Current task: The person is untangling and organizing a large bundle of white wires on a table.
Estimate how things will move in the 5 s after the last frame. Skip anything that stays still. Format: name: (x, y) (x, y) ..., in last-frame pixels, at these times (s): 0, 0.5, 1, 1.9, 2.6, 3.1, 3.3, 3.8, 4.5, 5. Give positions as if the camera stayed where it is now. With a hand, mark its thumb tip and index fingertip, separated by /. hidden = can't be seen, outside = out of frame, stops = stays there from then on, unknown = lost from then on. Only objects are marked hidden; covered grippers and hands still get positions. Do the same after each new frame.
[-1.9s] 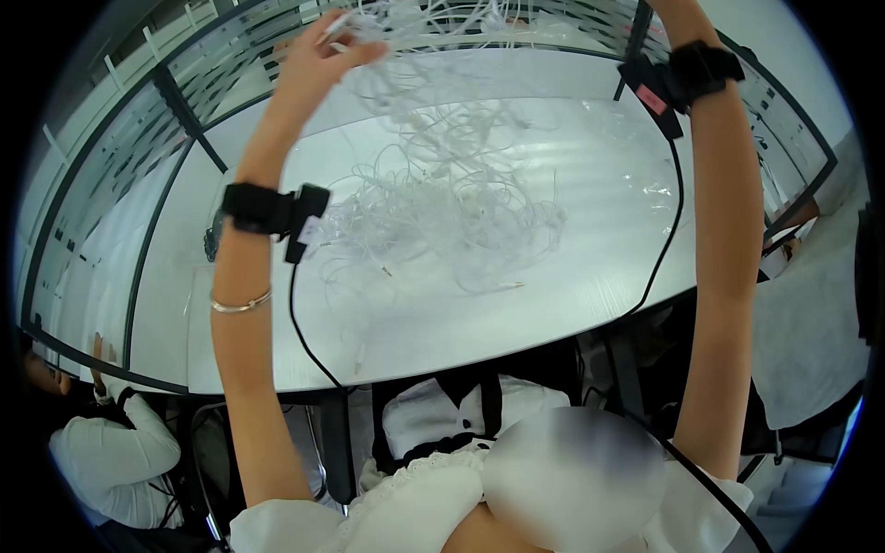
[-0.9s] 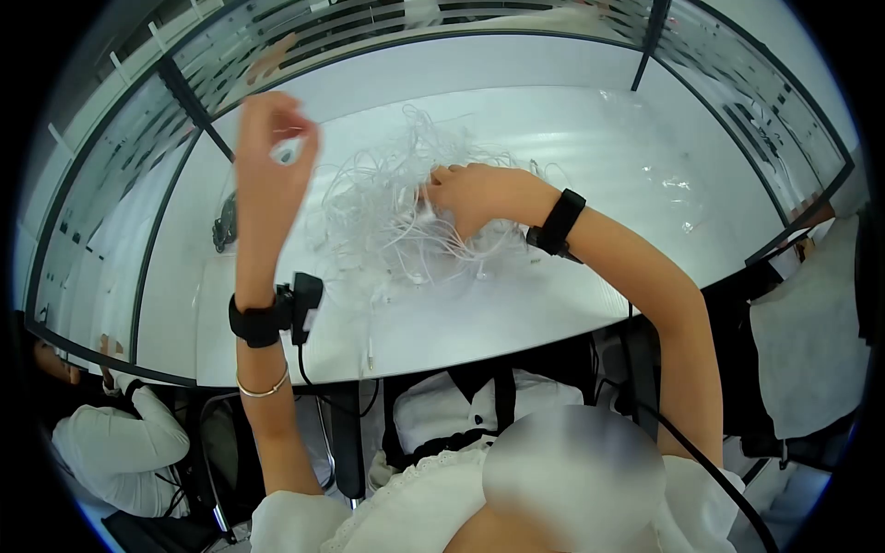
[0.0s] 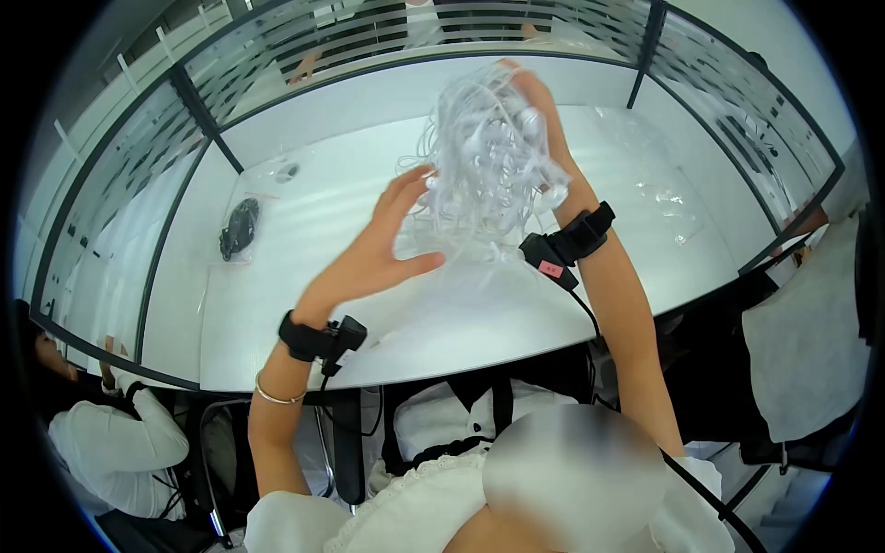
tangled bundle of white earphone wires: (484, 159) (469, 191) (485, 161) (444, 183) (459, 205) (471, 184) (493, 170) (502, 221) (505, 192) (500, 229)
left hand: (439, 233)/(439, 186) (458, 178)/(441, 131) (427, 240)/(433, 221) (389, 98)/(385, 83) (413, 116)/(426, 83) (402, 167)/(404, 148) (391, 184)/(400, 179) (480, 253)/(491, 200) (430, 217)/(450, 201) (461, 235)/(477, 223)
right hand: (497, 84)/(486, 95) (458, 139)/(453, 124) (520, 85)/(506, 80) (476, 138)/(474, 125) (455, 158)/(444, 133) (495, 91)/(488, 103) (564, 64)/(548, 72) (516, 193)/(481, 149) (587, 120)/(573, 113) (585, 124)/(574, 117)

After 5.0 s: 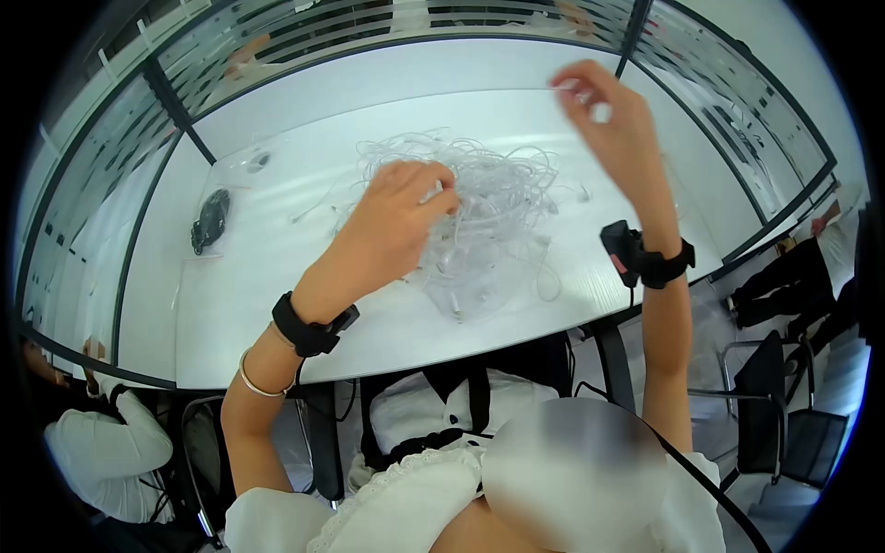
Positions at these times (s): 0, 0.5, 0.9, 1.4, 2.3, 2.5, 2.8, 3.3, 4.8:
tangled bundle of white earphone wires: (470, 214) (454, 190) (444, 206) (454, 229) (441, 190) (447, 209) (465, 216) (431, 211) (447, 224)
left hand: (429, 222)/(445, 208) (364, 192)/(369, 169) (342, 234)/(375, 185) (412, 226)/(429, 202) (331, 186)/(333, 153) (353, 186)/(363, 147) (406, 234)/(426, 199) (391, 235)/(394, 168) (418, 228)/(417, 193)
right hand: (562, 104)/(551, 97) (511, 99)/(505, 99) (550, 143)/(540, 131) (482, 202)/(466, 197) (561, 126)/(544, 113) (568, 208)/(535, 176) (527, 142)/(499, 127) (428, 228)/(409, 200) (462, 210)/(446, 192)

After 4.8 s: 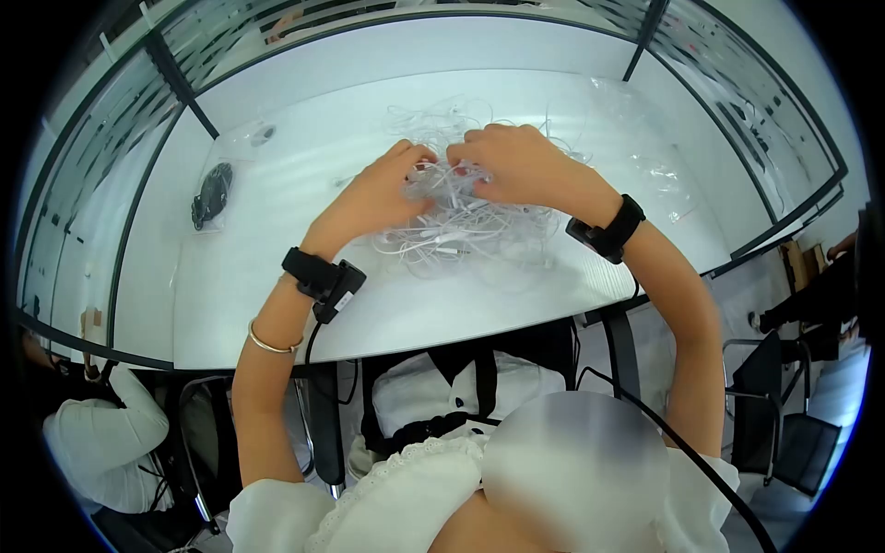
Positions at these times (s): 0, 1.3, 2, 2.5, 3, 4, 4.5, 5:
tangled bundle of white earphone wires: (463, 200) (461, 184) (469, 96) (481, 109) (494, 157) (491, 115) (476, 165) (466, 176)
left hand: (433, 204)/(434, 167) (463, 193)/(476, 145) (424, 26)/outside (381, 121)/(377, 104) (325, 214)/(345, 198) (429, 98)/(421, 91) (383, 199)/(387, 180) (453, 167)/(453, 135)
right hand: (480, 187)/(464, 167) (495, 168)/(487, 153) (516, 99)/(491, 64) (560, 59)/(542, 36) (612, 181)/(582, 129) (533, 51)/(534, 45) (561, 194)/(536, 153) (488, 162)/(461, 132)

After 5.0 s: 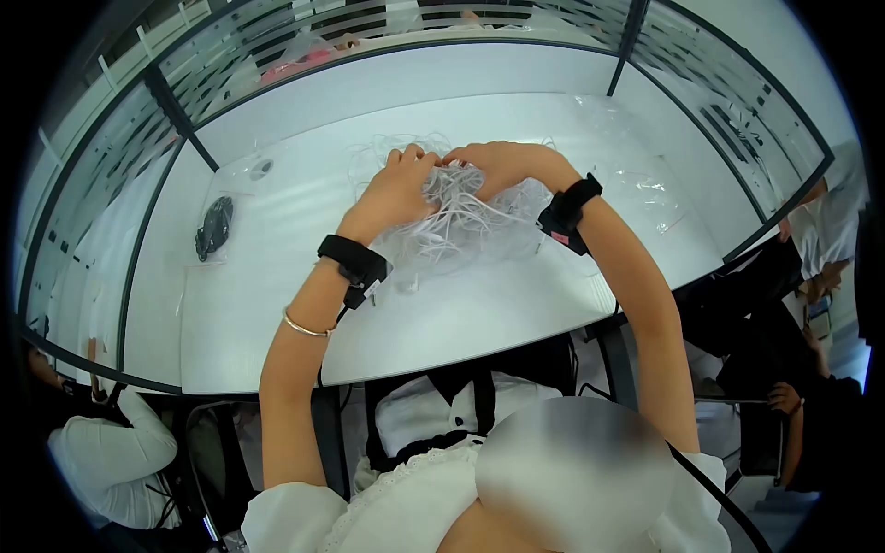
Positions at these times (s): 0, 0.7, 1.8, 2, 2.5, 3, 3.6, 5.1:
tangled bundle of white earphone wires: (454, 205) (457, 131) (447, 191) (458, 190) (456, 211) (439, 164) (452, 114) (450, 218)
left hand: (439, 198)/(438, 167) (346, 99)/(342, 98) (382, 211)/(392, 164) (370, 165)/(379, 132) (451, 207)/(460, 166) (404, 123)/(396, 105) (348, 77)/(337, 65) (418, 234)/(434, 205)
right hand: (473, 191)/(447, 162) (552, 72)/(543, 52) (482, 163)/(472, 157) (515, 187)/(494, 153) (496, 199)/(490, 177) (505, 113)/(495, 94) (577, 10)/outside (463, 229)/(449, 197)

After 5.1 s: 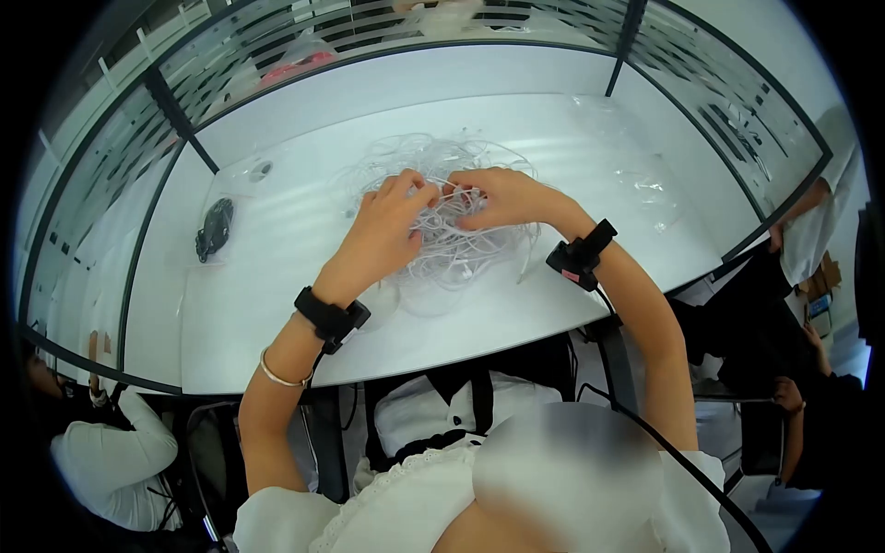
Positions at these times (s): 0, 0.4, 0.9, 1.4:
tangled bundle of white earphone wires: (449, 218) (448, 146) (453, 127) (465, 137)
left hand: (417, 234)/(433, 205) (374, 135)/(363, 121) (433, 125)/(379, 48) (390, 125)/(391, 67)
right hand: (463, 230)/(448, 197) (480, 100)/(484, 94) (488, 61)/(488, 54) (521, 55)/(519, 52)

